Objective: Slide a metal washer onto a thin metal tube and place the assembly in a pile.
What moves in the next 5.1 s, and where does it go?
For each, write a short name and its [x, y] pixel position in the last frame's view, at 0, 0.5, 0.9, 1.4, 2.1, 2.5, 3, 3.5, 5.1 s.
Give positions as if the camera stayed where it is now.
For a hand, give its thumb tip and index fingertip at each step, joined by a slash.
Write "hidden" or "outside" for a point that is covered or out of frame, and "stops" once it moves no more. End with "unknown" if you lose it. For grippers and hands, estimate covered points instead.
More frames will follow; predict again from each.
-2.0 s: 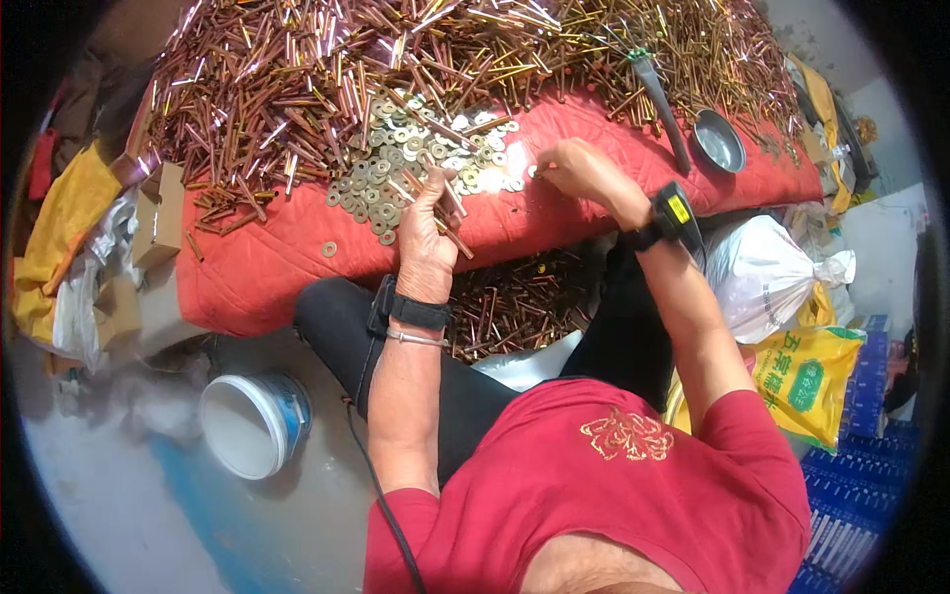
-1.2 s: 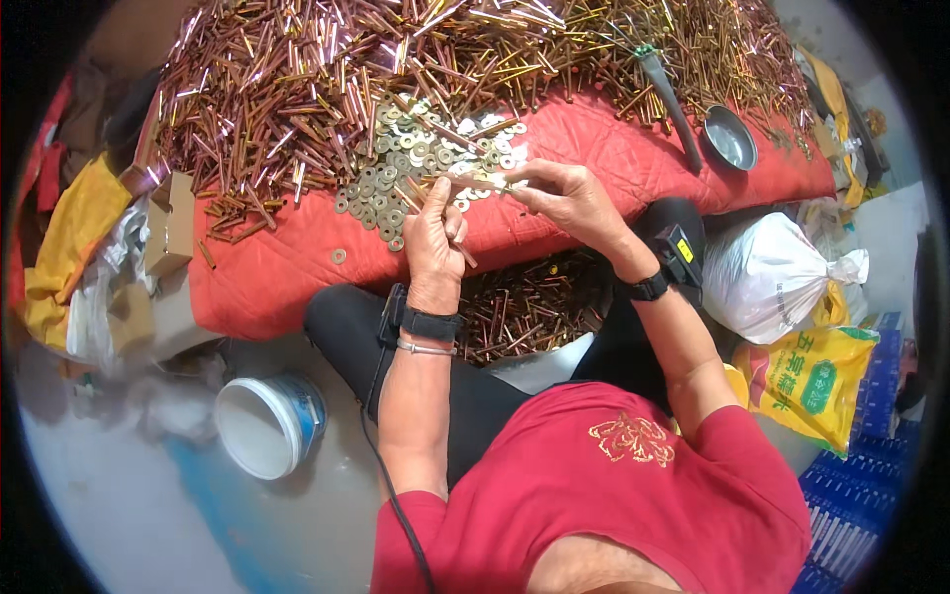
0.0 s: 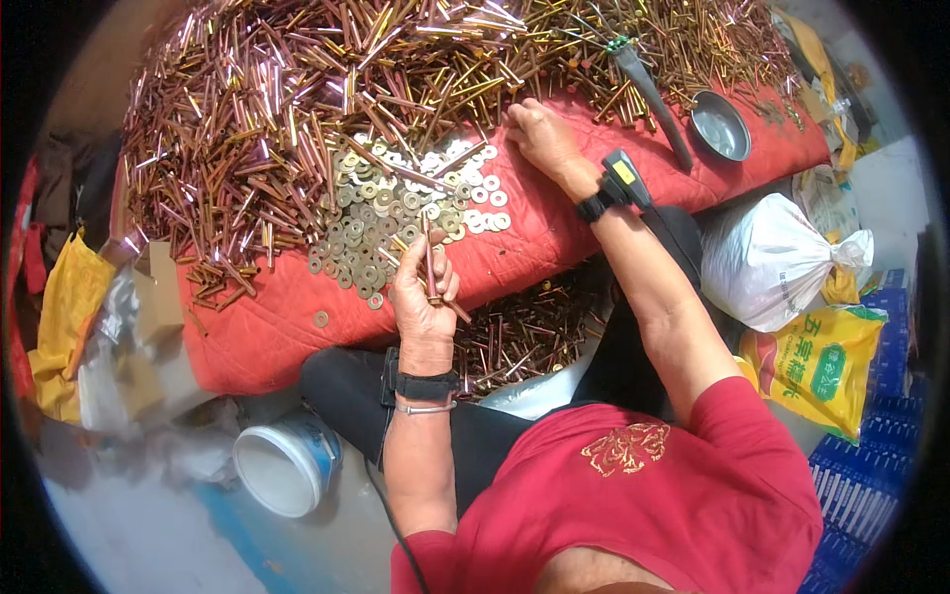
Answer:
bunch of copper-colored tubes: [432, 281] [445, 274] [445, 273] [451, 278] [457, 277] [455, 281] [459, 278] [456, 274] [483, 328]
copper-colored tube: [429, 258] [471, 267] [469, 270] [475, 270] [481, 281] [475, 272] [480, 280] [478, 280] hidden
left hand: [416, 239]/[439, 233] [467, 241]/[485, 244] [474, 247]/[491, 252] [480, 251]/[493, 257] [487, 252]/[498, 261] [479, 255]/[494, 265] [480, 254]/[494, 266] [481, 252]/[496, 263] [510, 311]/[504, 318]
right hand: [513, 132]/[518, 124] [496, 203]/[486, 195] [501, 212]/[486, 205] [506, 218]/[492, 210] [498, 225]/[500, 220] [505, 229]/[496, 223] [494, 225]/[479, 182] [499, 219]/[484, 180] [505, 295]/[493, 275]

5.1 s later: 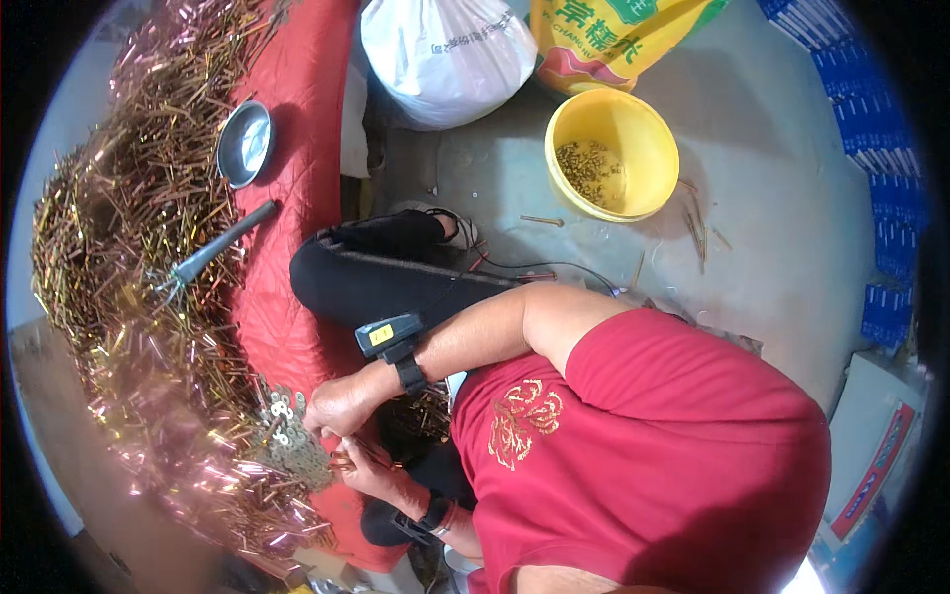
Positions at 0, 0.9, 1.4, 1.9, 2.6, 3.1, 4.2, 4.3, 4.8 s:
bunch of copper-colored tubes: [344, 462] [375, 418] [381, 439] [367, 440] [318, 369] [309, 352] [308, 365] [303, 364] [330, 374]
yellow plastic bucket: [612, 154] [639, 153] [563, 151] [541, 154] [194, 438] [195, 405] [203, 479] [191, 467] [526, 177]
batch of small brass caps: [589, 172] [619, 166] [578, 168] [583, 173] [343, 285] [249, 344] [261, 348] stops
left hand: [341, 439]/[352, 436] [337, 425]/[359, 407] [344, 436]/[363, 419] [337, 418]/[346, 402] [271, 360]/[294, 355] [271, 355]/[285, 340] [269, 357]/[294, 351] [275, 362]/[287, 349] [294, 369]/[313, 337]
right hand: [331, 438]/[319, 438] [672, 130]/[680, 126] [610, 124]/[616, 99] [595, 53]/[587, 24] [117, 394]/[110, 360] [151, 348]/[144, 342] [120, 382]/[116, 377] [107, 371]/[109, 367] [568, 15]/outside

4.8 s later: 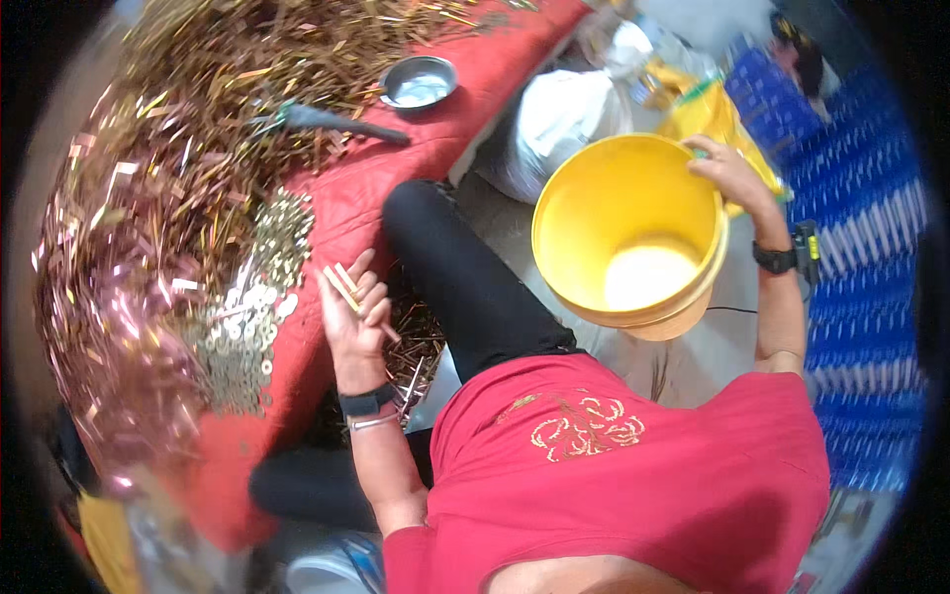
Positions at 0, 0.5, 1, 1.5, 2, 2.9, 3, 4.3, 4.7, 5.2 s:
bunch of copper-colored tubes: [353, 296] [325, 376] [308, 384] [284, 357] [284, 358] [279, 368] [279, 370] [276, 385] [278, 381] [281, 375]
yellow plastic bucket: [631, 233] [600, 260] [598, 274] [534, 277] stops
metal washer with brass cap: hidden hidden hidden hidden hidden [290, 280] [287, 272] [316, 283] [279, 326] [281, 335]
left hand: [322, 267]/[369, 252] [301, 344]/[311, 332] [281, 368]/[294, 369] [251, 338]/[265, 335] [257, 343]/[267, 325] [258, 348]/[259, 342] [259, 348]/[261, 341] [243, 366]/[261, 348] unknown
right hand: [693, 166]/[683, 148] [653, 268]/[655, 249] [644, 293]/[639, 285] [366, 213]/[354, 205] [301, 258]/[296, 253] [304, 282]/[302, 273] [301, 281]/[299, 273] [326, 271]/[314, 274] [288, 322]/[278, 318] [292, 334]/[285, 330]

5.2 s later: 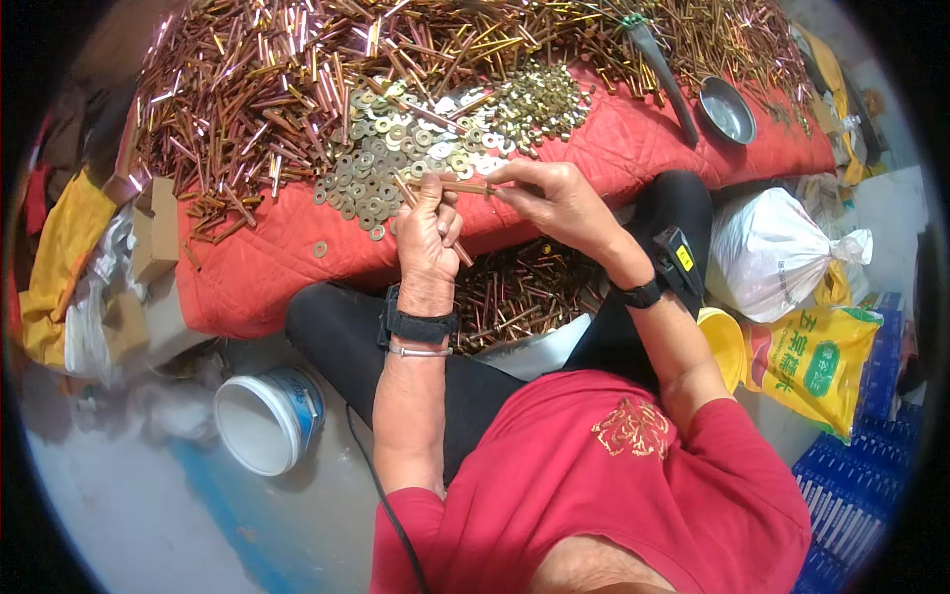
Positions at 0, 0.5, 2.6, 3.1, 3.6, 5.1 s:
bunch of copper-colored tubes: [433, 220] [442, 231] [466, 209] [465, 209] [491, 226] [405, 166]
copper-colored tube: [463, 187] [446, 210] [495, 214] [491, 220] [511, 273] hidden
metal washer with brass cap: [490, 189] [458, 235] hidden hidden [550, 254] hidden
left hand: [422, 174]/[445, 175] [417, 182]/[450, 184] [492, 200]/[503, 227] [491, 201]/[503, 226] [521, 224]/[528, 244] [393, 141]/[408, 137]
right hand: [502, 197]/[495, 187] [538, 132]/[535, 126] [514, 168]/[497, 121] [511, 176]/[502, 131] [530, 144]/[517, 131] [505, 50]/[494, 46]

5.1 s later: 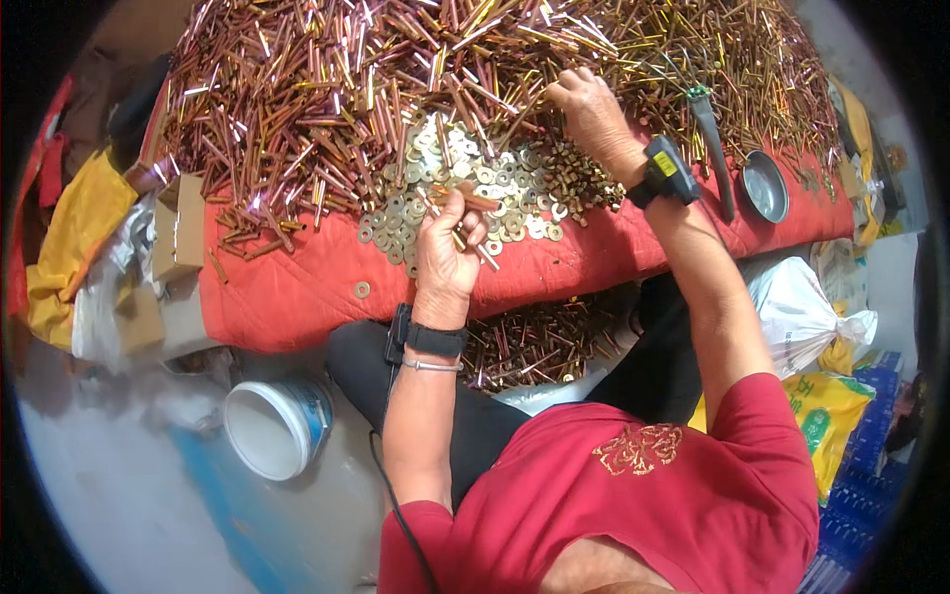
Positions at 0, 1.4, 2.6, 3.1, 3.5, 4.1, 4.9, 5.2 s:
bunch of copper-colored tubes: [460, 217] [482, 263] [496, 264] [480, 275] [481, 277] [486, 245] [504, 274] [506, 274]
copper-colored tube: hidden hidden hidden [489, 248] [495, 250] [511, 256] [530, 265] [538, 271]
metal washer with brass cap: hidden [576, 235] [567, 260] [533, 266] [528, 264] hidden hidden hidden
left hand: [452, 189]/[466, 187] [462, 225]/[482, 235] [485, 235]/[504, 243] [471, 240]/[488, 236] [469, 242]/[486, 237] [501, 251]/[511, 243] [523, 253]/[539, 259] [528, 256]/[547, 263]
right hand: [570, 102]/[560, 97] [593, 234]/[591, 232] [580, 270]/[569, 250] [547, 284]/[539, 259] [543, 276]/[533, 255] [485, 252]/[482, 222] [563, 225]/[559, 215] [569, 240]/[564, 231]

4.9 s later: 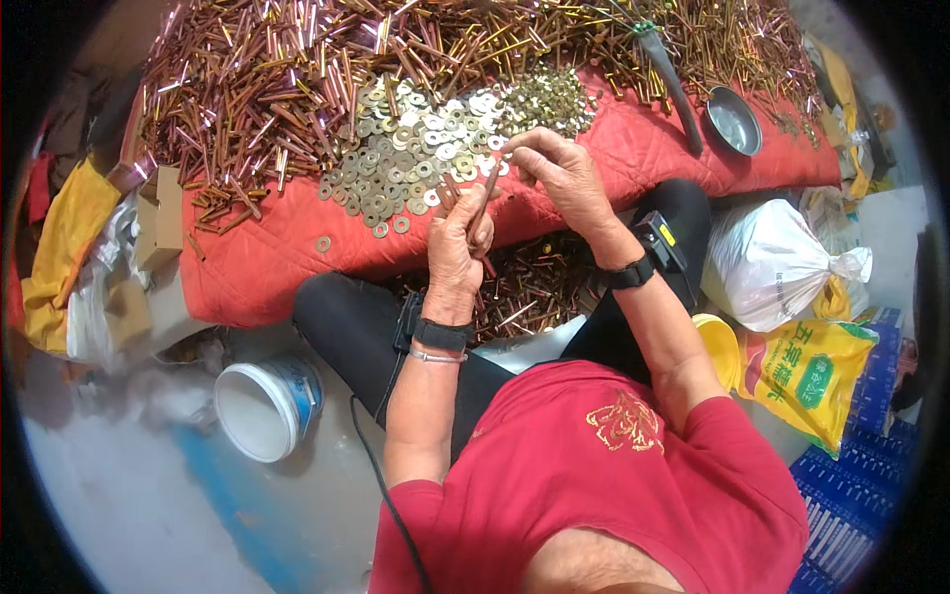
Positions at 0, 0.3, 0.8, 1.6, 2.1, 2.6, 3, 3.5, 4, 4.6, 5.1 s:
bunch of copper-colored tubes: [459, 212] [460, 211] [465, 211] [465, 211] [467, 211] [465, 211] [473, 219] [464, 216] [451, 204] [456, 225] [462, 237]
copper-colored tube: [484, 200] [491, 204] [502, 203] [500, 206] [496, 212] [494, 215] [502, 221] [487, 217] hidden hidden hidden
left hand: [475, 189]/[493, 195] [479, 191]/[502, 198] [487, 195]/[504, 202] [492, 197]/[506, 205] [492, 197]/[509, 204] [489, 199]/[498, 208] [499, 208]/[513, 218] [482, 198]/[505, 210] [467, 182]/[483, 196] [441, 177]/[474, 182] [435, 180]/[462, 189]
right hand: [513, 158]/[508, 150] [518, 168]/[512, 161] [524, 165]/[516, 166] [519, 166]/[509, 125] [516, 170]/[512, 130] [522, 168]/[516, 126] [518, 174]/[500, 145] [514, 183]/[491, 149] [475, 80]/[487, 74] [507, 61]/[516, 60] [534, 158]/[520, 145]

